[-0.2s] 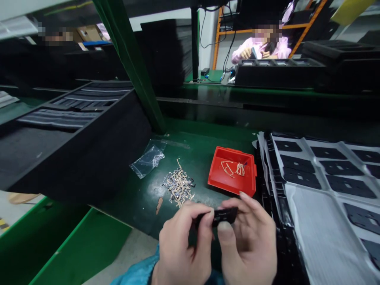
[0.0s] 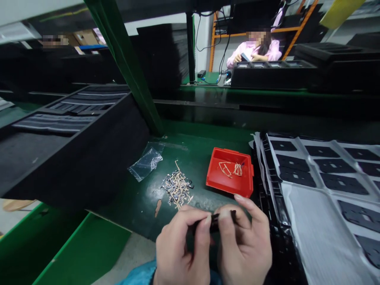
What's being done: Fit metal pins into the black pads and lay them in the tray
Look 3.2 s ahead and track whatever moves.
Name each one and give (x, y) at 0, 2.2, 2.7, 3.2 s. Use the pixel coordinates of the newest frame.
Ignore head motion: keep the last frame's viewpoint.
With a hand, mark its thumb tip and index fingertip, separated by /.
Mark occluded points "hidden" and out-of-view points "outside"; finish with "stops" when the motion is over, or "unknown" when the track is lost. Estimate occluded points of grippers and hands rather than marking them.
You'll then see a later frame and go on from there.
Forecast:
black pad: (216, 220) (217, 127) stops
metal pin: hidden hidden (176, 167) (199, 201)
left hand: (203, 218)/(213, 222) (183, 159)/(180, 158) (174, 163)/(175, 168) (195, 203)/(202, 199)

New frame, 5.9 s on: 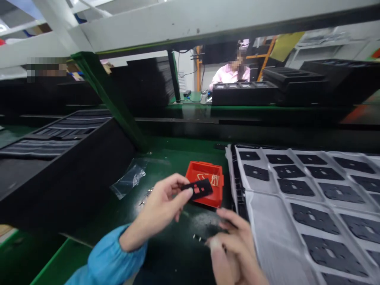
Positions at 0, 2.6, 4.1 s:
black pad: (197, 189) (154, 244) outside
left hand: (196, 187)/(190, 188) (165, 233)/(172, 240) outside
right hand: (215, 239)/(205, 252) (188, 243)/(178, 241) (184, 279)/outside

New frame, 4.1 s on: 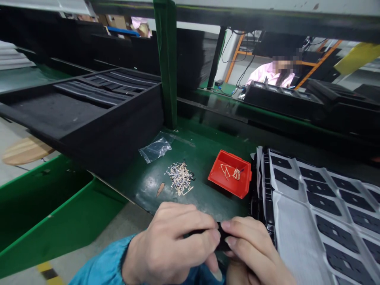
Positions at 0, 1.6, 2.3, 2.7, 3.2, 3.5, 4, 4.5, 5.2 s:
black pad: (217, 237) (228, 127) (228, 127) (228, 127) (228, 127) (228, 127) (228, 127) hidden hidden
black pad: (286, 180) (286, 180) (286, 180) (286, 180) (286, 180) (286, 180) (286, 180) (229, 188) (222, 209)
metal pin: hidden hidden (197, 177) (196, 179) (174, 173) (202, 198) (204, 216) (212, 212) (225, 206)
left hand: (209, 235)/(220, 253) (181, 152)/(182, 156) (188, 166)/(190, 171) (197, 181)/(199, 181) (170, 166)/(173, 141) (199, 201)/(192, 158) (287, 176)/(296, 170) (235, 179)/(237, 173) (225, 209)/(229, 205)

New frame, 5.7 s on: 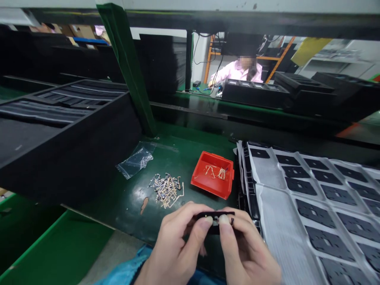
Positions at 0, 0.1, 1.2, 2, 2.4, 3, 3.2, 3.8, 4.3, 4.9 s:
black pad: (214, 222) (215, 222) (200, 223) (174, 245) (171, 240) (161, 172) (196, 139) (199, 139) stops
left hand: (210, 220)/(220, 218) (207, 218)/(217, 219) (211, 219)/(202, 222) unknown
right hand: (222, 222)/(218, 224) (224, 222)/(219, 224) (219, 237)/(217, 236) (202, 250)/(205, 248) (206, 244)/(201, 255) (200, 231)/(193, 230) (189, 230)/(181, 236) (183, 229)/(179, 238) (184, 200)/(176, 206) (182, 202)/(177, 208)

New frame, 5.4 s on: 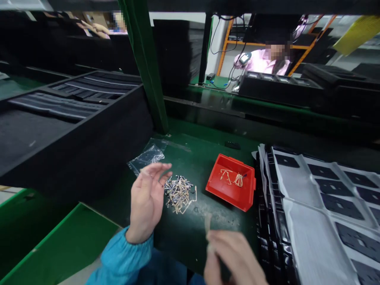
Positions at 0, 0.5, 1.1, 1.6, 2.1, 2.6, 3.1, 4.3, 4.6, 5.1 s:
black pad: (287, 161) (287, 161) (290, 160) (221, 126) (204, 215) (203, 221) (205, 224) (193, 235) (213, 260) outside
metal pin: (144, 172) (213, 249) (219, 236) (218, 240) (206, 211) (204, 216) hidden hidden hidden hidden
left hand: (149, 172)/(166, 170) (205, 262)/(206, 180) (302, 158)/(296, 148) (228, 119)/(229, 122) (203, 212)/(210, 207) (205, 221)/(214, 211) (203, 213)/(212, 218) (199, 211)/(198, 226) (201, 249)/(212, 250) (205, 284)/(221, 275)
right hand: (212, 237)/(207, 232) (220, 238)/(209, 251) (231, 234)/(217, 240) (230, 240)/(221, 245) (212, 214)/(210, 217) (212, 217)/(210, 220) (208, 220)/(208, 222) (213, 237)/(206, 233) (218, 244)/(215, 247) outside

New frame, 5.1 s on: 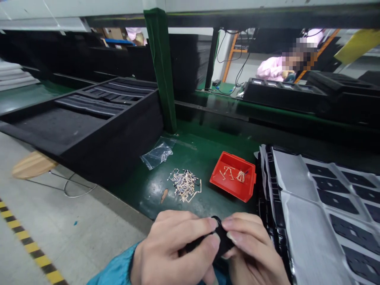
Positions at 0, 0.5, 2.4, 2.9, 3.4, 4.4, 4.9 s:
black pad: (213, 237) (215, 245) (231, 131) stops
metal pin: hidden hidden hidden (200, 178) (196, 203) (200, 194) (168, 157)
left hand: (209, 236)/(222, 229) (214, 251)/(228, 253) (212, 158)/(211, 157) (207, 180)/(199, 183) (206, 210)/(198, 204) (187, 198)/(192, 191) (168, 155)/(174, 164)
right hand: (231, 240)/(235, 240) (238, 242)/(234, 254) unknown

